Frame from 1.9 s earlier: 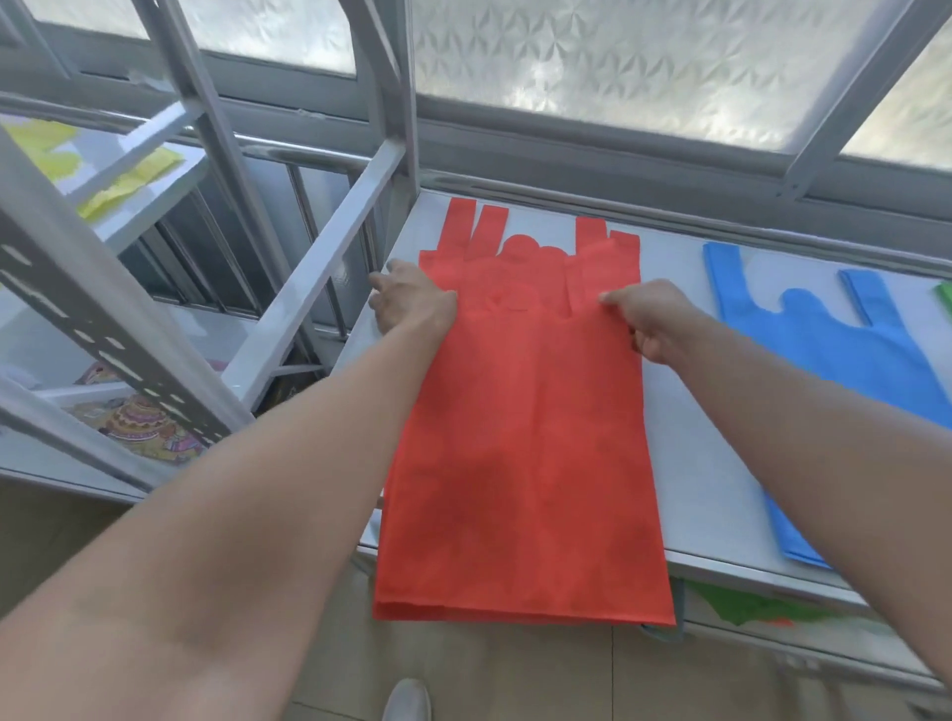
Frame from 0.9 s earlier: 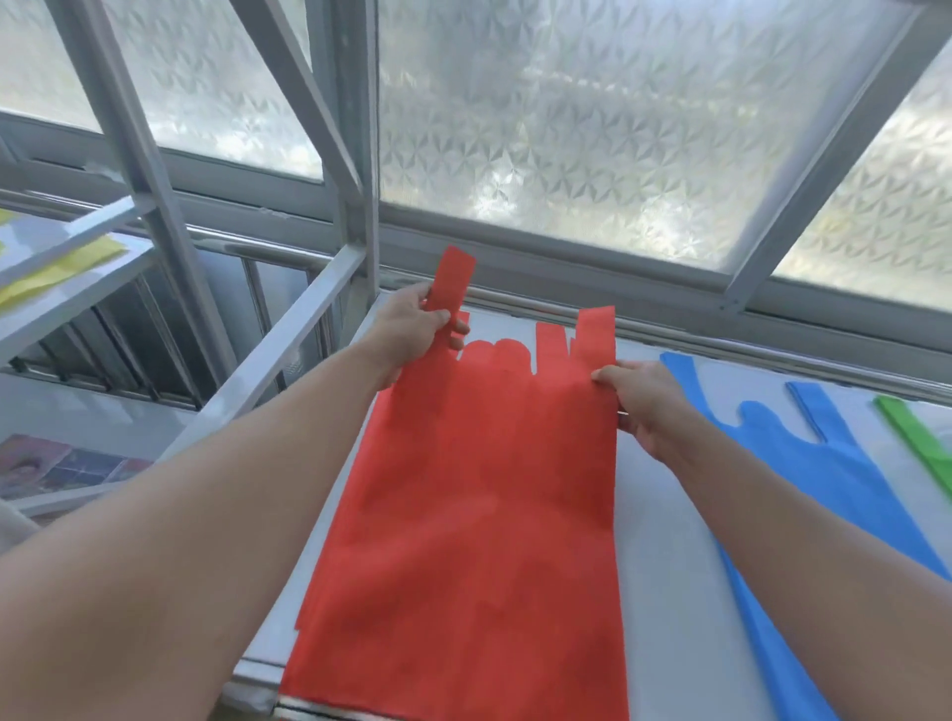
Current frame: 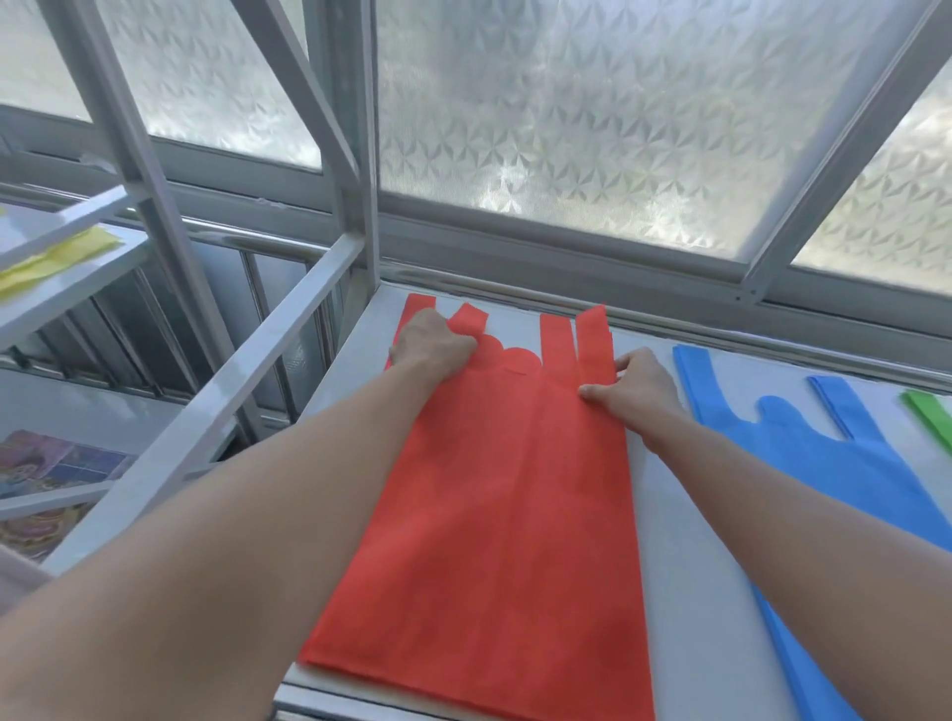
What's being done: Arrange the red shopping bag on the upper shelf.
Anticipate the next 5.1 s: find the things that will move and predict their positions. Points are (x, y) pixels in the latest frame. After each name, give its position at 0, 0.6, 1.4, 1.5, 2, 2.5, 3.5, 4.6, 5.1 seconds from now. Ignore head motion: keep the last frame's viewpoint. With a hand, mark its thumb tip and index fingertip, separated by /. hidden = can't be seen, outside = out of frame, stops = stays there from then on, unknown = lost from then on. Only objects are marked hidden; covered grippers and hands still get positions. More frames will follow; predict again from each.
stack of red shopping bags: (498, 505) (482, 490) (472, 494) (471, 503) (477, 510) (483, 485) (497, 567) (488, 572) (486, 565)
left hand: (460, 346)/(451, 344) (415, 340)/(409, 314) (415, 434)/(361, 397) (409, 491)/(341, 442) (403, 534)/(313, 509) (410, 504)/(323, 485) (422, 455)/(400, 445) (443, 350)/(459, 350) (448, 317)/(454, 331)
right hand: (578, 389)/(606, 374) (577, 371)/(583, 325) (529, 482)/(609, 463) (525, 512)/(606, 503) (555, 568)/(625, 550) (554, 507)/(628, 519) (590, 522)/(583, 519) (577, 389)/(541, 374) (563, 357)/(549, 350)

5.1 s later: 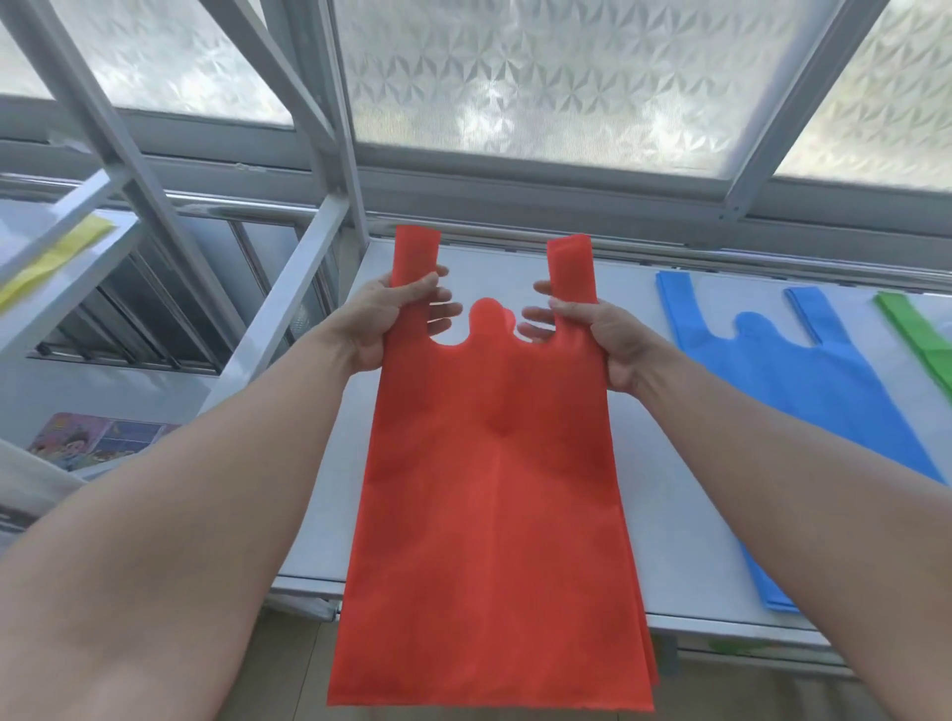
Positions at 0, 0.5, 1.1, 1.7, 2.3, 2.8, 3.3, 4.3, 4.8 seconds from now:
stack of red shopping bags: (494, 483) (508, 459) (506, 409) (512, 430) (505, 429) (508, 433) (507, 485) (505, 478) (500, 474)
left hand: (438, 272)/(445, 284) (445, 299)/(445, 322) (435, 356)/(433, 366) (439, 471)/(432, 466) (430, 496)/(422, 483) (424, 496)/(421, 500) (431, 584)/(396, 562) (442, 257)/(451, 273) (449, 251)/(444, 274)
right hand: (548, 298)/(535, 292) (576, 263)/(557, 282) (598, 472)/(586, 474) (603, 518)/(592, 531) (583, 527)/(573, 540) (594, 531)/(593, 548) (619, 530)/(603, 529) (567, 292)/(548, 285) (531, 298)/(520, 289)

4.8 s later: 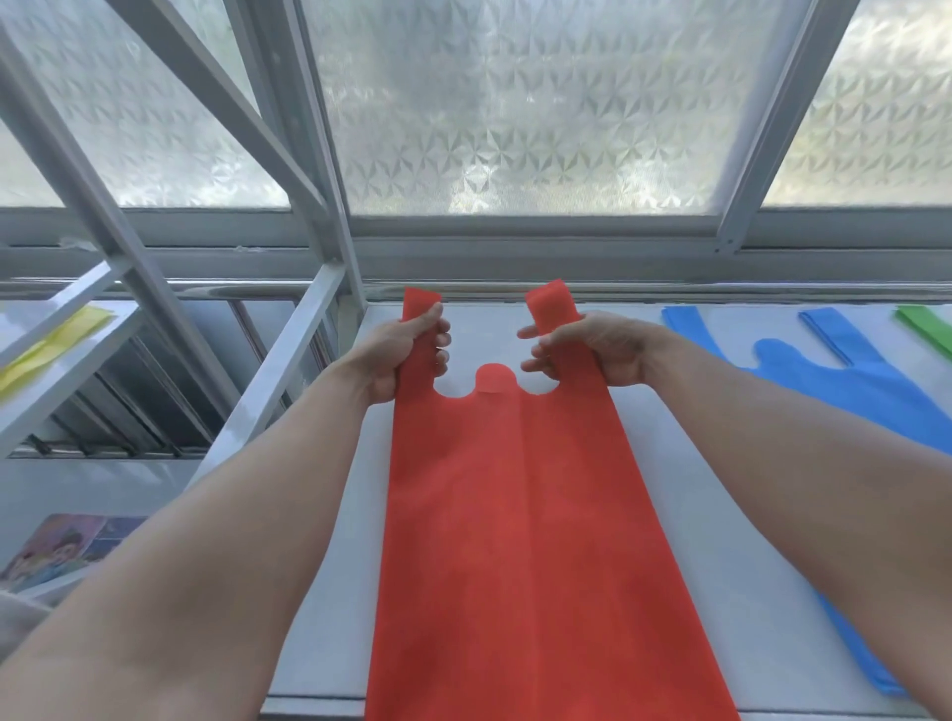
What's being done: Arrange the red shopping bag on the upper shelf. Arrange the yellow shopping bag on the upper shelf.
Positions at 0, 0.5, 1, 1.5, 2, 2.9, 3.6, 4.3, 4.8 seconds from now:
stack of red shopping bags: (524, 543) (529, 521) (510, 510) (503, 499) (494, 460) (490, 385) stops
left hand: (447, 305)/(444, 329) (445, 302)/(445, 319) (402, 401)/(401, 413) (391, 571)/(394, 587) (373, 527)/(376, 547) unknown
right hand: (536, 344)/(523, 337) (541, 294)/(538, 315) (601, 390)/(598, 390) (665, 582)/(664, 592) (638, 536)/(642, 558) outside/(610, 387) unknown

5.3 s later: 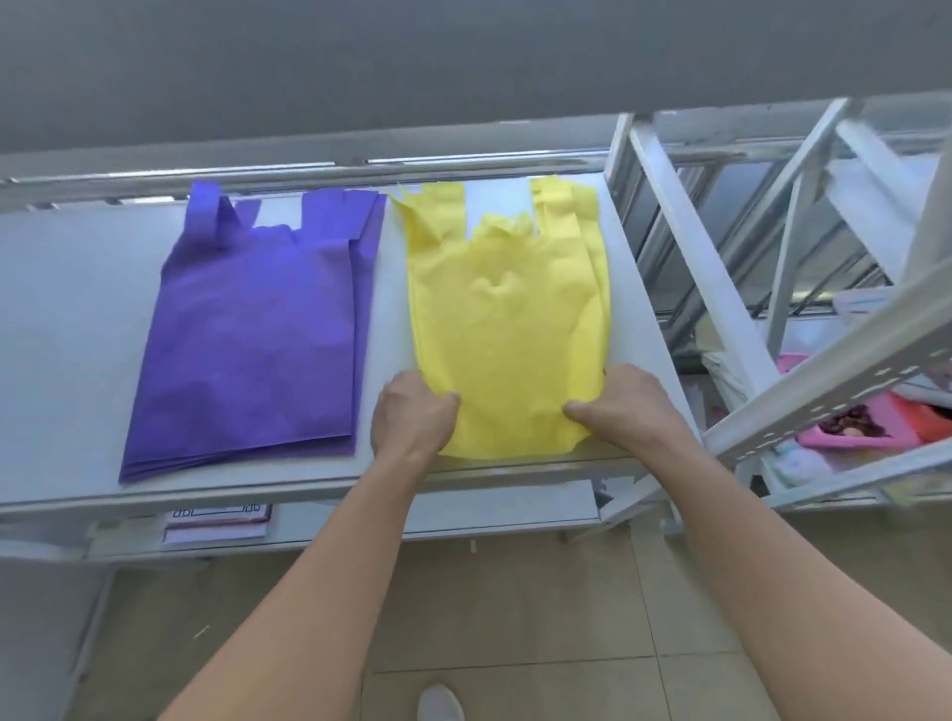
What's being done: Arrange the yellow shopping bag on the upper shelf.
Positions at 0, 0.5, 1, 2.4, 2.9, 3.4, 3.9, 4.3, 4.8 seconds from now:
stack of yellow shopping bags: (509, 330) (519, 378) (523, 390) (524, 379) stops
left hand: (456, 392)/(433, 394) (438, 331)/(386, 314) (431, 248)/(431, 245) (420, 226)/(418, 242) (417, 230)/(412, 253) (423, 264)/(413, 250) (430, 234)/(436, 184) (444, 251)/(414, 223) (462, 231)/(428, 211)
right hand: (568, 403)/(592, 406) (616, 387)/(641, 321) (537, 245)/(574, 247) (559, 232)/(582, 256) (551, 249)/(571, 255) (566, 255)/(573, 265) (591, 239)/(585, 247) (574, 241)/(603, 244) (588, 238)/(601, 222)

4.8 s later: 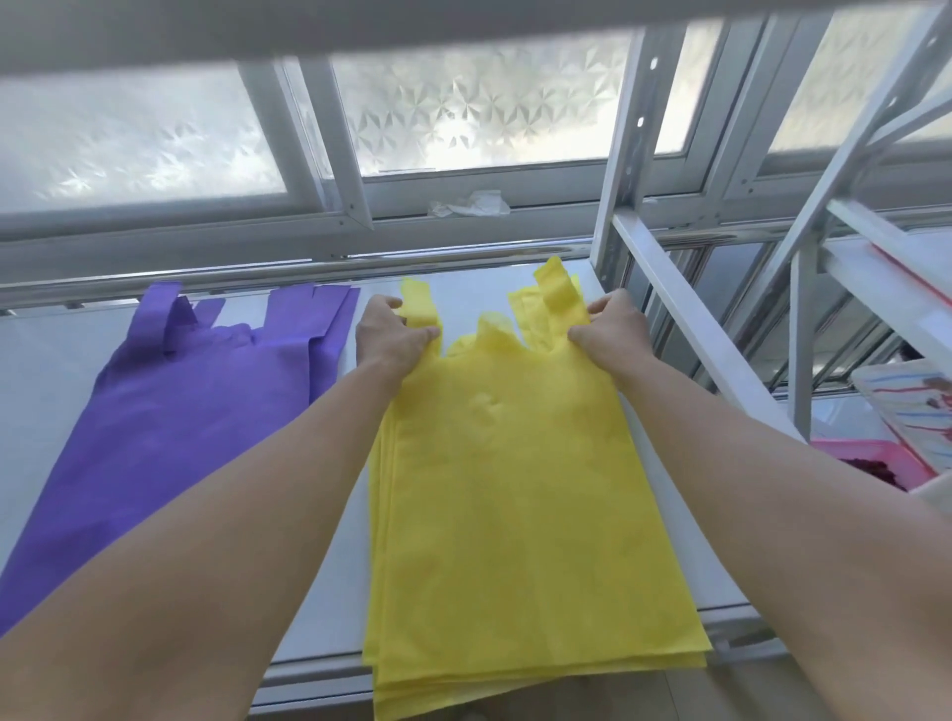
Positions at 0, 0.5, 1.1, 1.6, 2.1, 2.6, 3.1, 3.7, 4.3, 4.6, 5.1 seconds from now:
stack of yellow shopping bags: (518, 491) (513, 490) (523, 494) (520, 494) (514, 490) (505, 486) (496, 517) (488, 463) (488, 443) (492, 450) (489, 480)
left hand: (437, 325)/(399, 305) (395, 326)/(390, 321) (409, 359)/(407, 355) (404, 331)/(401, 330) (396, 361)/(359, 335) (436, 555)/(362, 503) (397, 576)/(394, 596) (453, 556)/(427, 503) (486, 548)/(481, 572) (498, 575)/(502, 571) (408, 684)/(416, 603)
right hand: (578, 328)/(591, 310) (562, 324)/(562, 305) (541, 335)/(565, 315) (570, 316)/(559, 311) (537, 333)/(573, 327) (592, 534)/(661, 503) (614, 573)/(621, 589) (600, 551)/(593, 549) (673, 522)/(618, 573) (670, 542)/(638, 559) (620, 619)/(601, 565)

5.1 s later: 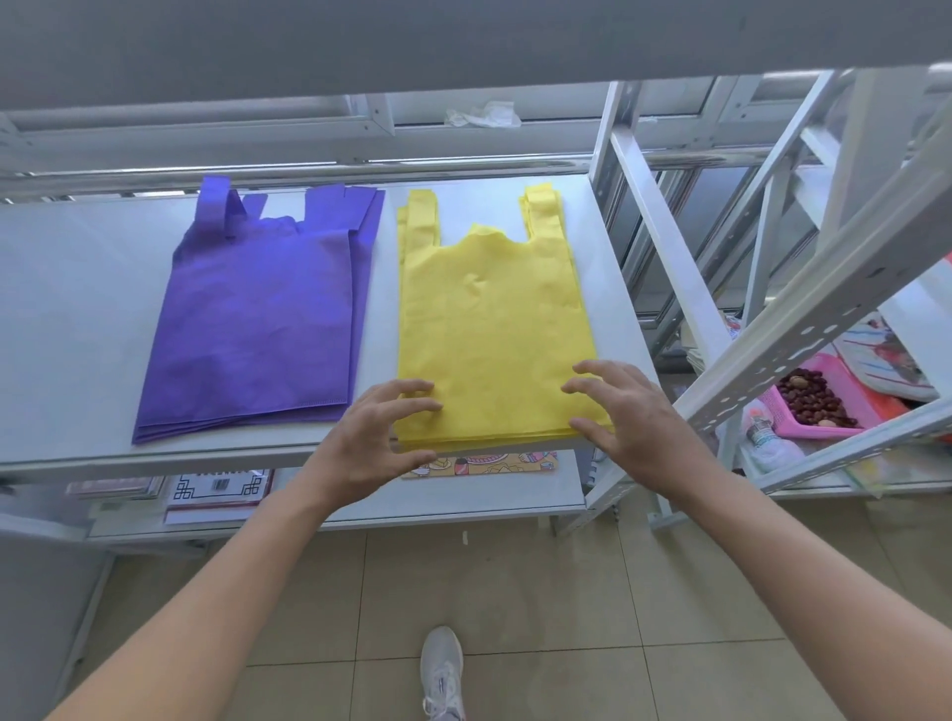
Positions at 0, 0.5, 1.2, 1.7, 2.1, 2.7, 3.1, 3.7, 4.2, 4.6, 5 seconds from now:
left hand: (435, 453)/(440, 408) (422, 420)/(433, 412) (384, 429)/(422, 401) (422, 431)/(424, 417) (437, 425)/(425, 411) (395, 405)/(382, 376) (415, 379)/(402, 378) (405, 391)/(396, 387) (405, 381)/(394, 359) (404, 389)/(394, 365) (452, 447)/(453, 418)
right hand: (576, 421)/(567, 390) (575, 429)/(565, 404) (594, 410)/(571, 384) (584, 427)/(572, 388) (598, 399)/(585, 384) (630, 384)/(591, 376) (594, 389)/(599, 392) (595, 405)/(609, 412) (589, 399)/(605, 404) stops

